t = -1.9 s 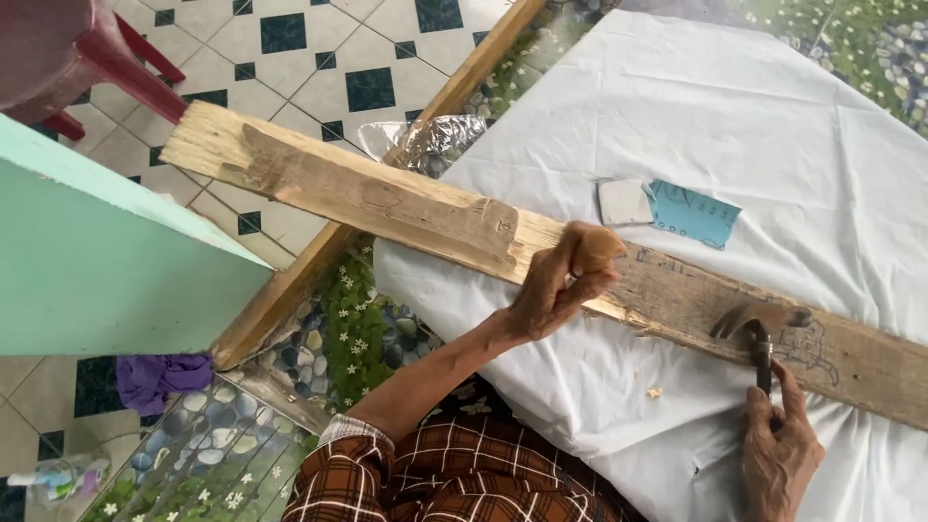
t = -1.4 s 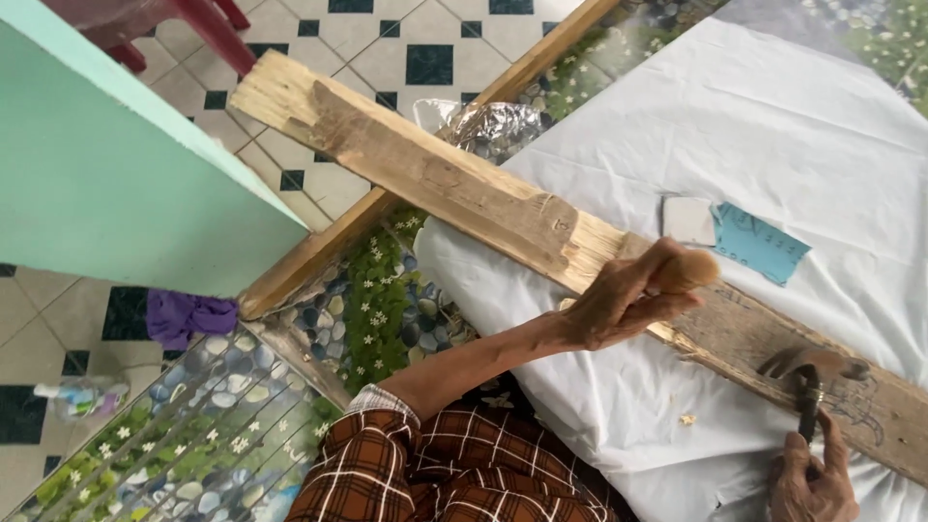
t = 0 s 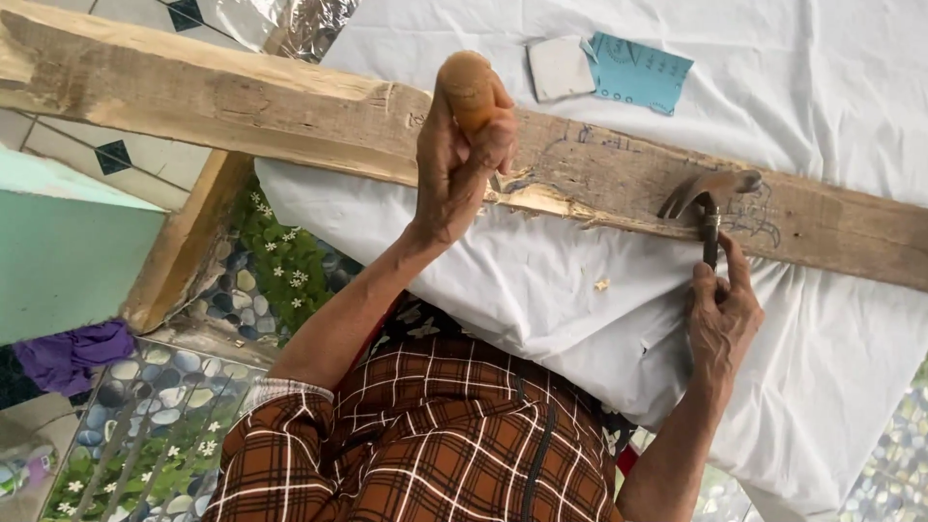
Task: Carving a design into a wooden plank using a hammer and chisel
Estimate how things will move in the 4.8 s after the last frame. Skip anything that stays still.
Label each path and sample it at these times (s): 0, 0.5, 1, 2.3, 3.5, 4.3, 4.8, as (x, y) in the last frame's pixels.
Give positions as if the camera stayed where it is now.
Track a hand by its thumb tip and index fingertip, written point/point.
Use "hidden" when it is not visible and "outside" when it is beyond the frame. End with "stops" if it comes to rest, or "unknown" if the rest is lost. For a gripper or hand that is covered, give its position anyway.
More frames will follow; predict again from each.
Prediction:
chisel with wooden handle: (473, 116) (478, 121) (516, 150) (505, 68) (420, 117) (641, 278) (631, 263)
claw hammer with black handle: (710, 239) (713, 239) (719, 218) (706, 270) (681, 269) (677, 255) (677, 249)
left hand: (505, 130)/(499, 86) (512, 135)/(510, 106) (548, 161)/(535, 126) (529, 62)/(534, 62) (449, 126)/(422, 100) (691, 313)/(700, 278) (681, 300)/(691, 260)
right hand: (705, 264)/(719, 233) (708, 259)/(724, 230) (710, 265)/(735, 230) (701, 288)/(704, 256) (676, 287)/(683, 263) (675, 314)/(692, 313) (683, 300)/(683, 352)

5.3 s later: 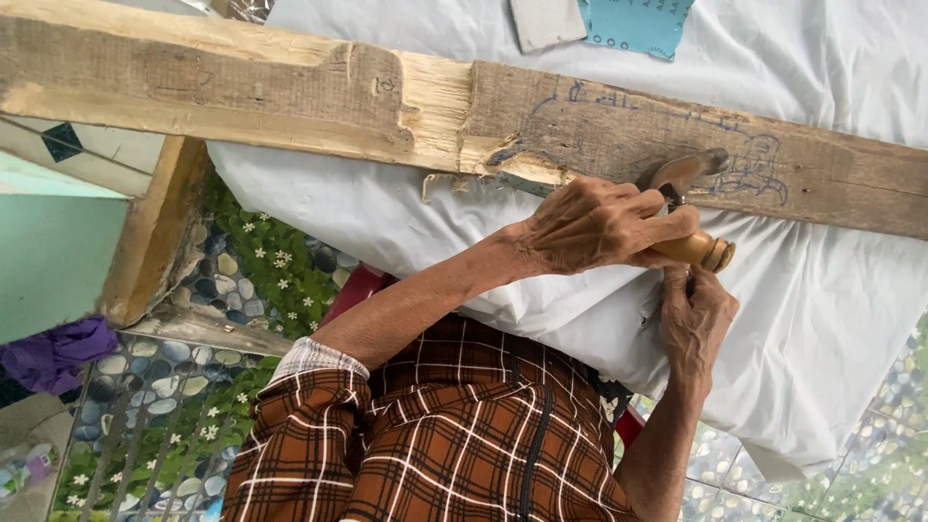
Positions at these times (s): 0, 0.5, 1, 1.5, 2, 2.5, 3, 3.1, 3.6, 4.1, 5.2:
chisel with wooden handle: (626, 225) (623, 205) (633, 209) (632, 213) (629, 209) (637, 163) (634, 102) (629, 118) (635, 161) (628, 172) (612, 194)
claw hammer with black handle: (676, 207) (680, 243) (681, 248) (680, 252) (680, 249) (679, 232) (676, 234) (678, 235) (679, 234) (753, 263) (712, 272)
left hand: (679, 260)/(686, 217) (675, 224)/(685, 184) (696, 237)/(695, 202) (686, 235)/(688, 209) (691, 227)/(685, 205) (695, 180)/(687, 160) (684, 93)/(674, 70) (687, 106)/(664, 97) (691, 158)/(692, 131) (683, 180)/(665, 167) (604, 96)/(601, 117)
right hand: (679, 254)/(680, 303) (678, 250)/(684, 231) (674, 251)/(680, 232) (673, 255)/(681, 233) (675, 251)/(677, 240) (675, 251)/(680, 232) (671, 256)/(682, 232) (673, 256)/(683, 232) (674, 256)/(684, 232) (745, 276)/(733, 247) (697, 297)/(685, 268)

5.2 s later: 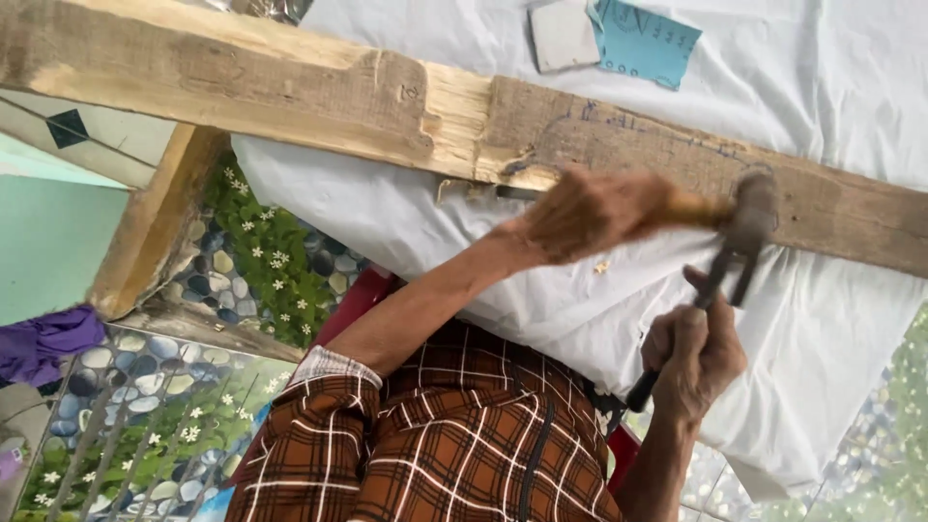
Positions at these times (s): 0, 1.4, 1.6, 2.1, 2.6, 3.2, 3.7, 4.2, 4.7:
chisel with wooden handle: (621, 203) (436, 166) (436, 180) (438, 171) (568, 233) (641, 232) (641, 189) stops
claw hammer with black handle: (713, 283) (659, 282) (655, 276) (657, 276) (653, 278) (653, 289) (667, 295) (823, 374) (859, 355)
left hand: (619, 109)/(615, 129) (488, 187)/(481, 157) (484, 180)/(486, 169) (478, 175)/(478, 167) (634, 277)/(652, 262) (703, 273)/(698, 238) (689, 218)/(692, 184) (683, 208)/(681, 178) (680, 211)/(669, 190)
right hand: (698, 305)/(687, 278) (653, 295)/(653, 270) (651, 294)/(651, 270) (654, 293)/(654, 269) (650, 296)/(661, 265) (648, 295)/(650, 272) (667, 300)/(667, 274) (854, 367)/(866, 331) (825, 356)/(852, 308)

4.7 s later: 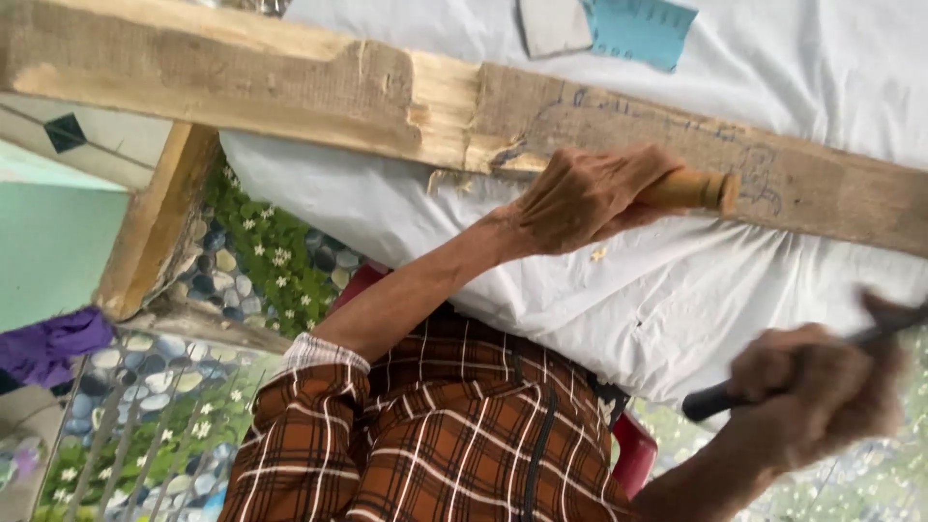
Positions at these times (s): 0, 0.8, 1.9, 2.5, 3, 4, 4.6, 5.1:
chisel with wooden handle: (624, 183) (618, 190) (588, 193) (435, 214) (418, 218) (421, 204) (447, 223) (456, 251)
claw hammer with black handle: (856, 342) (723, 289) (670, 301) stops
left hand: (671, 202)/(658, 181) (675, 209)/(667, 182) (645, 216)/(642, 191) (500, 205)/(510, 178) (474, 206)/(495, 172) (472, 193)/(482, 164) (503, 219)/(493, 224) (513, 243)/(480, 258)
right hand: (820, 345)/(847, 295) (698, 313)/(695, 282) (664, 316)/(648, 288) (658, 312)/(651, 281) stops

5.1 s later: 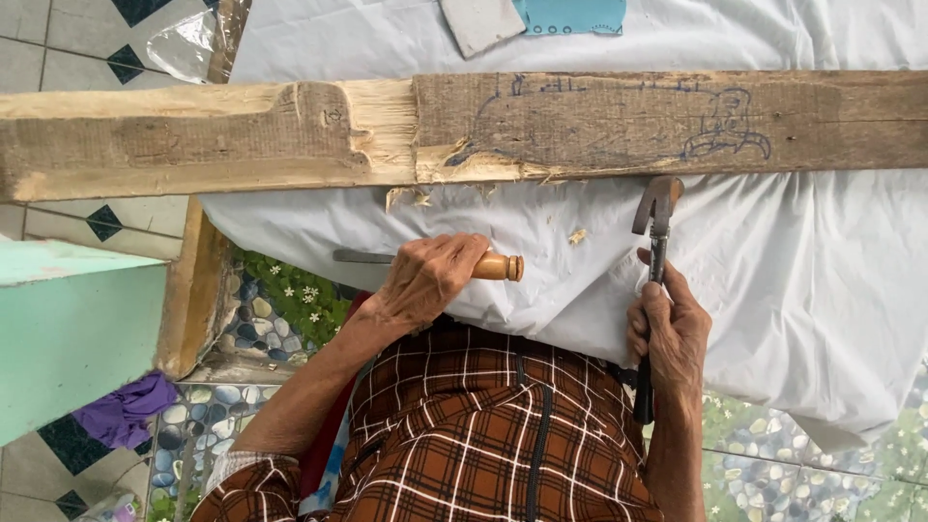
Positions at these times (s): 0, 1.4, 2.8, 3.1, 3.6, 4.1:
chisel with wooden handle: (432, 262) (581, 189) (584, 168) (579, 164) (573, 168) (553, 162)
claw hammer with black handle: (657, 270) (651, 276) (720, 256) (735, 256) (674, 258) (703, 260)
left hand: (487, 244)/(457, 265) (646, 205)/(627, 185) (638, 168)/(636, 142) (634, 153)/(619, 156) (623, 154)/(614, 159) (581, 160)/(587, 156)
right hand: (655, 281)/(644, 254) (650, 283)/(643, 257) (708, 278)/(699, 237) (722, 274)/(711, 237) (664, 275)/(651, 247) (687, 280)/(672, 245)

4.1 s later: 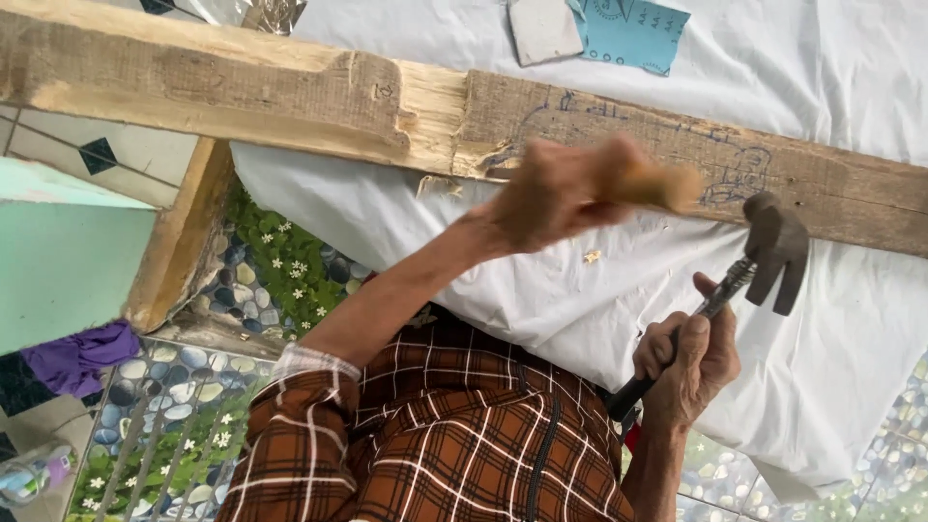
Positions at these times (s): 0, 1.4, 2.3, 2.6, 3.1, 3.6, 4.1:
chisel with wooden handle: (602, 181) (467, 80) (438, 207) (440, 216) (463, 243) (442, 238) (517, 250)
claw hammer with black handle: (721, 297) (651, 288) (664, 299) (686, 299) (656, 287) stops
left hand: (631, 184)/(634, 182) (531, 76)/(488, 60) (494, 206)/(526, 180) (489, 219)/(497, 202) (509, 250)/(531, 210) (493, 238)/(497, 208) (577, 257)/(569, 251)
right hand: (705, 314)/(691, 279) (646, 296)/(643, 263) (663, 301)/(656, 271) (683, 304)/(684, 274) (647, 297)/(651, 265) stops

